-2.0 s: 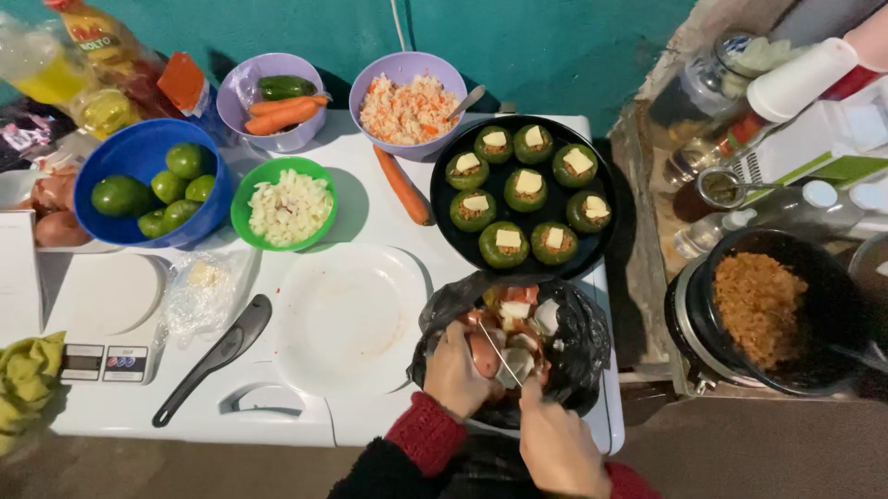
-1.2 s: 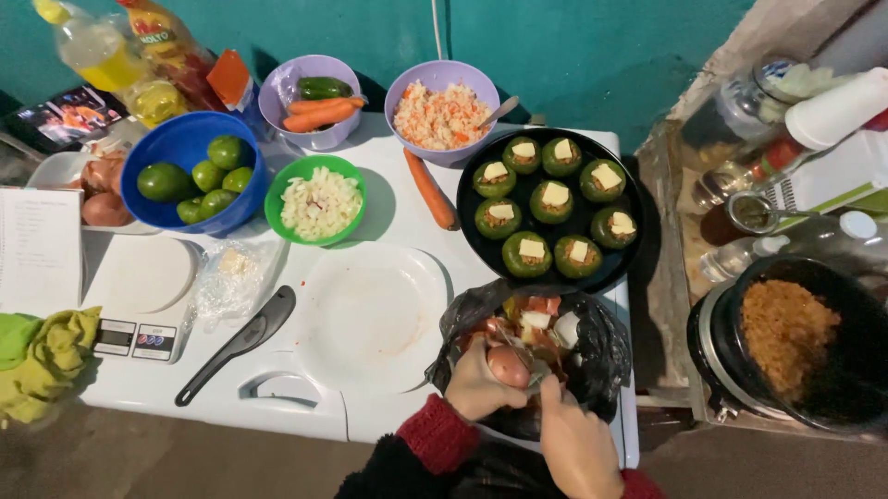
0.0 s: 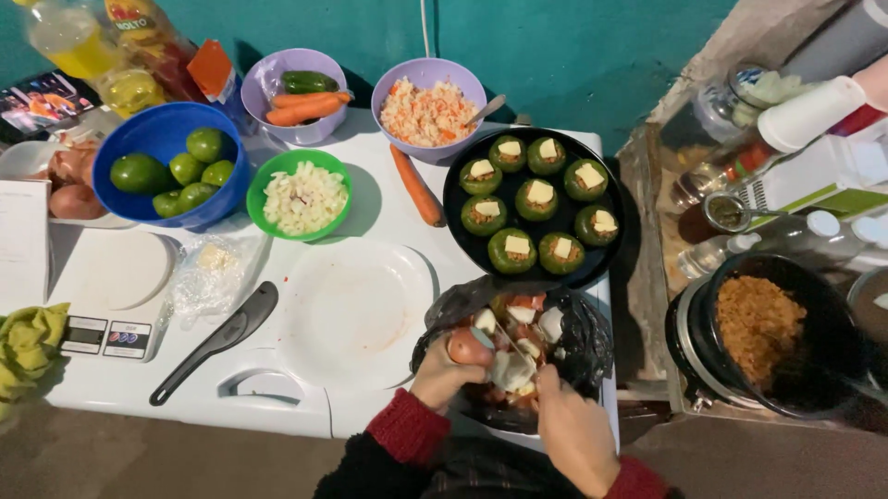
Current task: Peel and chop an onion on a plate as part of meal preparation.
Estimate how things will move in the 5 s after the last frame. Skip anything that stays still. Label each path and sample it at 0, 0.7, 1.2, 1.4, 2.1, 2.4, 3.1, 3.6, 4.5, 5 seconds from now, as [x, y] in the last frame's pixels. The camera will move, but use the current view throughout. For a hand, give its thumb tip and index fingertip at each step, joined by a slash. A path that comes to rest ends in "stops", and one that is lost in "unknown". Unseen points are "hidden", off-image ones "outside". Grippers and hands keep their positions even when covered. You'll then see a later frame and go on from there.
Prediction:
onion: [470, 347] [479, 356] [486, 349] [492, 351] [488, 344] [488, 351] [500, 361] [495, 362] [480, 360] [491, 382]
kitchen knife: [524, 359] [614, 300] [545, 324] [519, 353] [510, 346] [511, 352] [512, 358] [517, 367] [551, 341] [499, 333]
onion end slice: [522, 315] [585, 330] [512, 312] stops
left hand: [485, 378]/[489, 336] [491, 390]/[487, 327] [504, 374]/[483, 320] [505, 371]/[490, 322] [495, 350]/[491, 321] [506, 372]/[511, 336] [492, 336]/[516, 345] [520, 364]/[519, 356] [447, 320]/[491, 337] [483, 331]/[511, 346]
right hand: [547, 396]/[549, 383] [574, 327]/[576, 324] [552, 359]/[542, 362] [531, 388]/[534, 393] [519, 386]/[527, 391] [521, 398]/[527, 390] [519, 405]/[526, 385] [521, 401]/[527, 377] [560, 376]/[542, 373] [502, 406]/[510, 372]

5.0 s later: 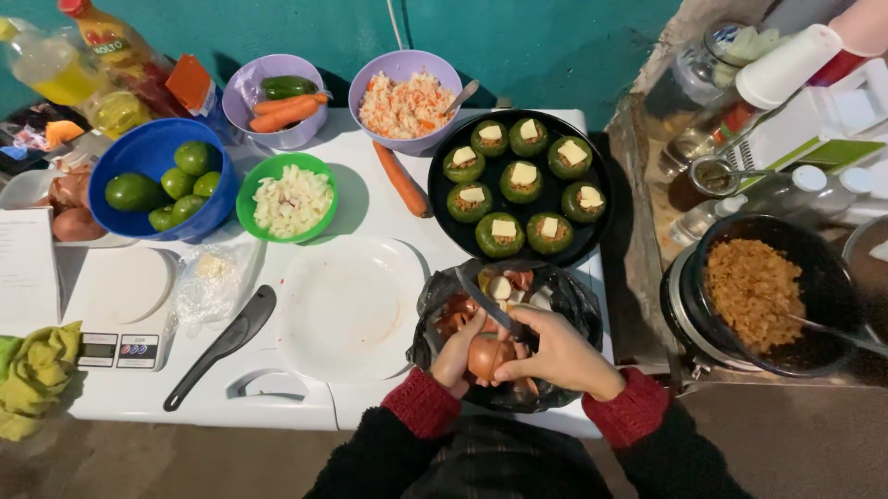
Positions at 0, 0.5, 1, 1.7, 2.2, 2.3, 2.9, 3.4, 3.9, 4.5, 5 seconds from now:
onion: [490, 356] [495, 359] [487, 350] [502, 366] [504, 365] [507, 371] [506, 368] [489, 345] [486, 340] [481, 342] [473, 347]
kitchen knife: [490, 306] [487, 309] [517, 297] [521, 329] [515, 326] [514, 324] [531, 327] [538, 331] [538, 333] [536, 318] [562, 302]
left hand: [478, 307]/[507, 320] [485, 310]/[509, 332] [475, 300]/[508, 332] [499, 332]/[519, 346] [494, 321]/[524, 350] [499, 328]/[523, 353] [502, 338]/[519, 349] [497, 339]/[492, 324] [495, 345]/[483, 318] [492, 336]/[485, 318] [475, 339]/[469, 316]
right hand: [497, 376]/[504, 344] [505, 377]/[511, 347] [505, 336]/[503, 333] [520, 344]/[516, 349] [514, 357]/[525, 355] [519, 361]/[527, 358] [524, 359]/[531, 355] [515, 336]/[523, 342] [516, 341]/[513, 328] [514, 335]/[509, 336] [546, 320]/[547, 321]

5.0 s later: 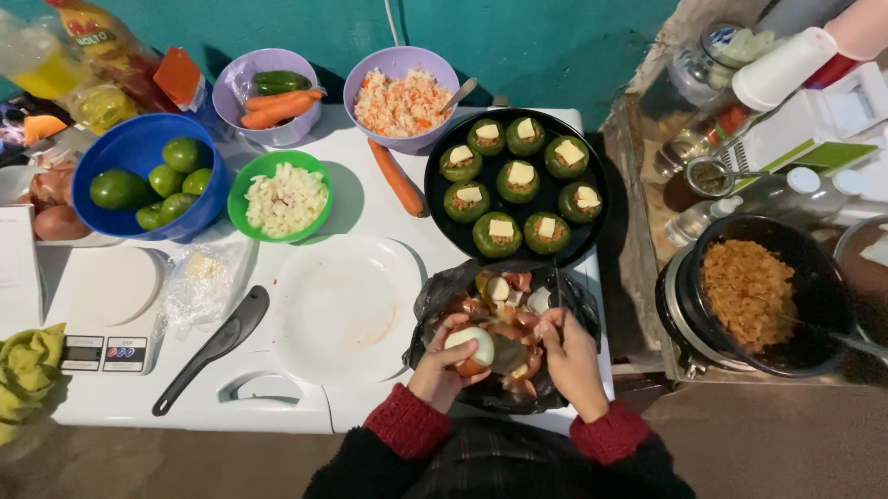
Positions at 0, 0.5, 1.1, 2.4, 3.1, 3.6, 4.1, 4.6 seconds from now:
onion: [470, 351] [472, 342] [466, 348] [489, 372] [487, 371] [477, 356] [481, 356] [491, 357]
kitchen knife: [559, 305] [501, 323] [575, 291] [502, 328] [505, 322] [516, 330] [514, 330] [527, 327]
left hand: [473, 342]/[466, 318] [451, 324]/[475, 323] [462, 334]/[480, 335] [506, 401]/[495, 354] [489, 369]/[501, 361] [475, 342]/[487, 348] [470, 337]/[484, 344] [491, 342]/[504, 336]
right hand: [544, 324]/[544, 324] [486, 360]/[492, 329] [541, 305]/[535, 303] [497, 398]/[505, 361] [497, 405]/[505, 363] [479, 385]/[503, 352] [480, 379]/[502, 361] [502, 378]/[523, 364]

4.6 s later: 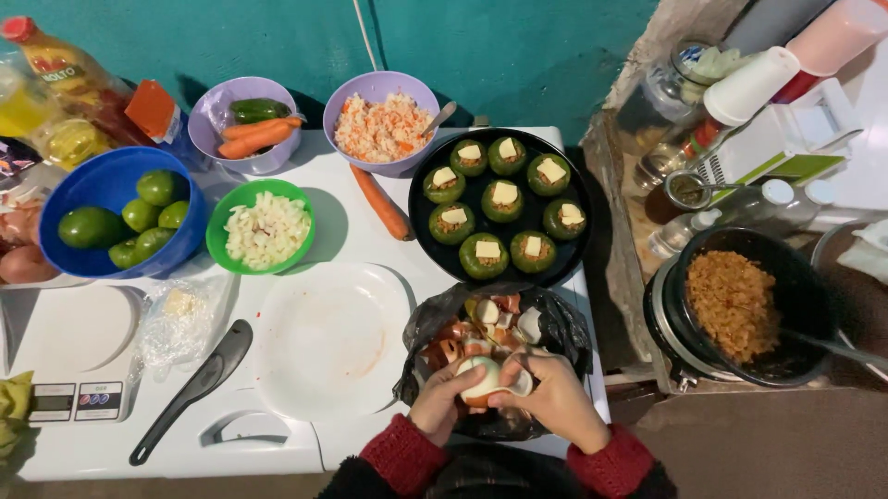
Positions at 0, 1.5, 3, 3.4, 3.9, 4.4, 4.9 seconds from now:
onion: [479, 380] [477, 375] [435, 352] [457, 358] [476, 380] [477, 376] [474, 371]
kitchen knife: [512, 348] [560, 321] [503, 359] [514, 331] [497, 357] [517, 344] [527, 346]
left hand: [478, 365]/[491, 358] [480, 362]/[494, 357] [423, 339]/[435, 336] [464, 358]/[455, 334] [498, 409]/[473, 341] [491, 400]/[467, 345] [470, 373]/[474, 341]
right hand: [490, 402]/[510, 386] [529, 352]/[538, 357] [504, 368]/[507, 354] [509, 349]/[516, 327] [495, 381]/[499, 358] [501, 373]/[495, 359] [534, 346]/[508, 367]

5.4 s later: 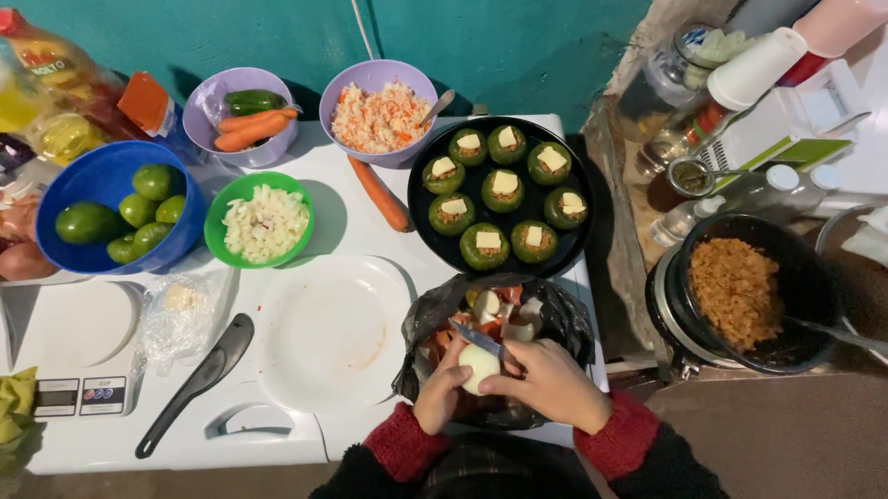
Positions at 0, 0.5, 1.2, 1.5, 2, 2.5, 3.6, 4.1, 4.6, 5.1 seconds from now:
onion: [479, 369] [480, 373] [472, 363] [475, 365] [451, 361] [457, 360] [469, 350] [463, 354] [458, 353] [454, 350]
kitchen knife: [483, 342] [478, 359] [519, 363] [535, 364] [561, 374] [499, 333] [497, 319] [521, 306] [525, 305] [515, 369]
left hand: [465, 371]/[482, 328] [465, 372]/[484, 343] [470, 345]/[480, 329] [458, 332]/[485, 344] [437, 338]/[467, 347] [439, 332]/[465, 343] [434, 332]/[473, 327] [436, 335]/[478, 336] [425, 334]/[464, 321] [430, 338]/[448, 319]
right hand: [479, 384]/[513, 374] [482, 376]/[501, 379] [512, 366]/[515, 371] [516, 376]/[521, 389] [560, 378]/[552, 405] [497, 364]/[512, 345] [484, 373]/[485, 333] [512, 349]/[503, 325] [527, 342]/[513, 319] [515, 376]/[523, 399]

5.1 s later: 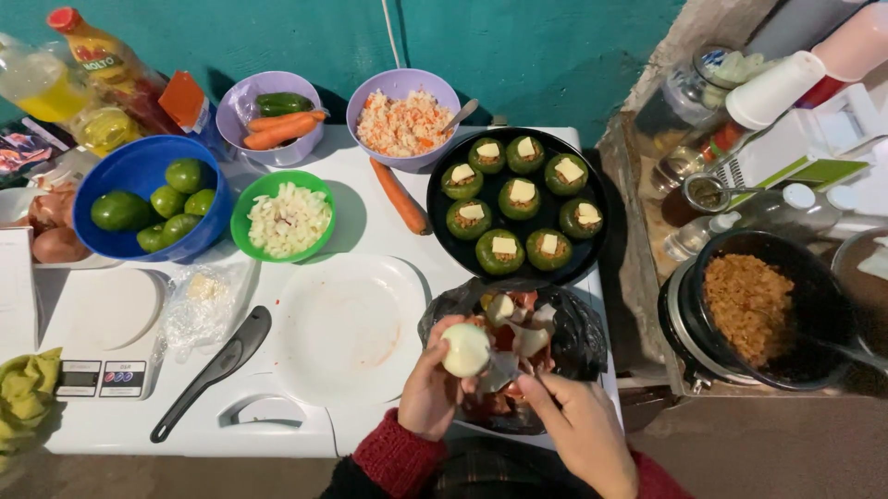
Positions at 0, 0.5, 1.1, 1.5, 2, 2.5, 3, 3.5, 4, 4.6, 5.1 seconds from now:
kitchen knife: [524, 370] [498, 381] [512, 390] [526, 388] [535, 362] [511, 360] [509, 372] [512, 381] [528, 365] [502, 358] [514, 365]
left hand: [442, 337]/[460, 319] [449, 342]/[459, 323] [459, 355]/[459, 321] [461, 357]/[449, 324] [450, 351]/[445, 323] [444, 347]/[445, 321] [457, 359]/[461, 328] [440, 345]/[447, 318] stops
right hand: [524, 377]/[531, 401] [517, 388]/[529, 391] [525, 379]/[540, 430] [528, 374]/[541, 427] [531, 376]/[527, 349] [533, 383]/[516, 347] [530, 383]/[509, 359] [520, 386]/[490, 383] [526, 392]/[508, 352] [517, 376]/[519, 374] [527, 378]/[531, 381]

